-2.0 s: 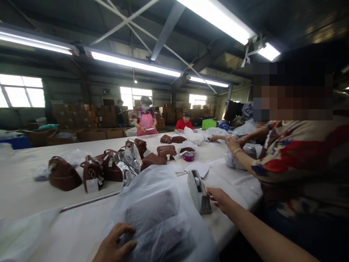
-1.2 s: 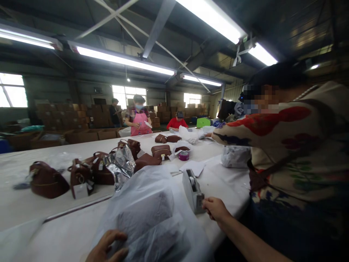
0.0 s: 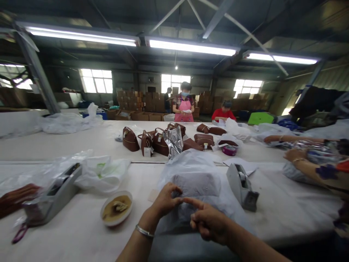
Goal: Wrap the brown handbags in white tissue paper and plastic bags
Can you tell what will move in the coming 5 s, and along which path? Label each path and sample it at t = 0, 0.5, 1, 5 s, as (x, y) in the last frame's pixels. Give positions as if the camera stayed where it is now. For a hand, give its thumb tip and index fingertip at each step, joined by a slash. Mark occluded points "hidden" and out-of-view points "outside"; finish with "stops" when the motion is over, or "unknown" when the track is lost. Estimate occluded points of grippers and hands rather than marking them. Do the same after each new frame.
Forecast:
right hand: (195, 219)/(183, 201) (193, 218)/(186, 197) (195, 203)/(190, 189) unknown

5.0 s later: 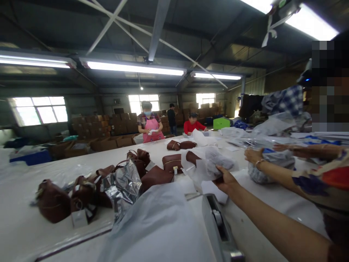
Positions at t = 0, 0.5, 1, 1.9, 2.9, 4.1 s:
brown handbag wrapped in white tissue: hidden (161, 212) (143, 245) outside outside (157, 260)

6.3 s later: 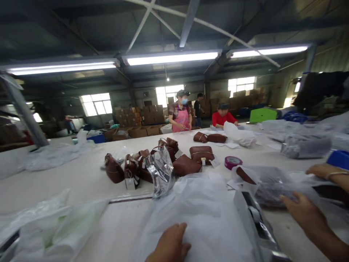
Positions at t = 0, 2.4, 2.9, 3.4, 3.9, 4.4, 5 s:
brown leather handbag: (186, 166) (188, 150) (193, 169) (195, 226) (195, 243) (198, 246) (194, 230)
left hand: (186, 249)/(185, 227) (184, 217)/(182, 203) (179, 213)/(180, 203) (171, 197)/(172, 199) (162, 191)/(165, 193) (159, 228)/(159, 230) outside/(178, 261)
right hand: (276, 196)/(285, 195) (196, 146)/(195, 148) (206, 169)/(207, 169) (203, 237)/(212, 227) (202, 261)/(207, 256) outside (211, 253)/(215, 256)

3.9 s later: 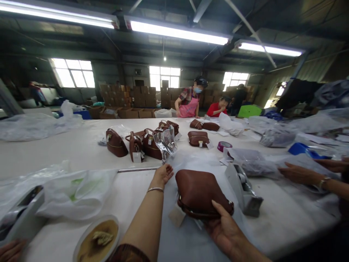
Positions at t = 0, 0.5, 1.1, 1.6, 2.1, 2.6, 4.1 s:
brown leather handbag: (202, 193) (206, 196) (208, 189) (207, 200) (203, 209) (203, 204) (215, 189)
left hand: (170, 162)/(171, 165) (173, 186)/(172, 187) (193, 202)/(192, 203) unknown
right hand: (210, 201)/(210, 200) (212, 202)/(212, 204) (219, 194)/(221, 196) (217, 202)/(217, 202) (211, 215)/(208, 205) (211, 216)/(205, 214) (216, 224)/(203, 210)

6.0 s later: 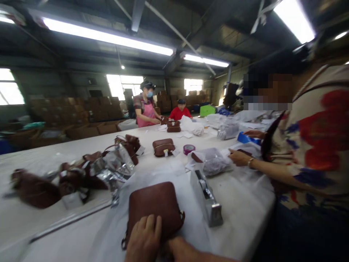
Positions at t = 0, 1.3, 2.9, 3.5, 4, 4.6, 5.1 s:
brown leather handbag: (154, 211) (151, 209) (148, 212) (154, 209) (154, 211) (153, 222) (150, 226)
left hand: (147, 234)/(159, 219) (152, 224)/(155, 213) (148, 224)/(154, 212) (148, 229)/(156, 208) (148, 231)/(155, 214) (126, 261)/(125, 236) outside
right hand: outside/(156, 257) (149, 251)/(148, 240) (182, 183)/(180, 183) outside outside (198, 242)/(192, 231) (171, 213)/(175, 195)

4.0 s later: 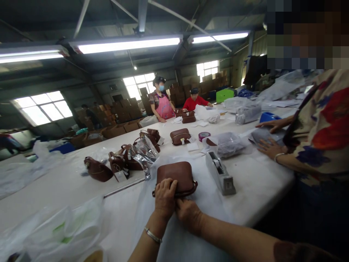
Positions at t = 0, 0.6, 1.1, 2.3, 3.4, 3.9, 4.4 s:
brown leather handbag: (176, 179) (175, 185) (173, 188) (172, 187) (168, 189) (169, 190) (168, 193)
left hand: (173, 191)/(177, 181) (160, 205)/(157, 192) (139, 218)/(136, 215) (150, 217)/(150, 203) (156, 223)/(154, 206) (139, 248)/(136, 229) (164, 221)/(158, 206)
right hand: (177, 210)/(173, 211) (211, 200)/(207, 194) (189, 182)/(192, 171) (189, 188)/(191, 177) (183, 194)/(181, 184) (191, 208)/(172, 194) (191, 211)/(176, 194)

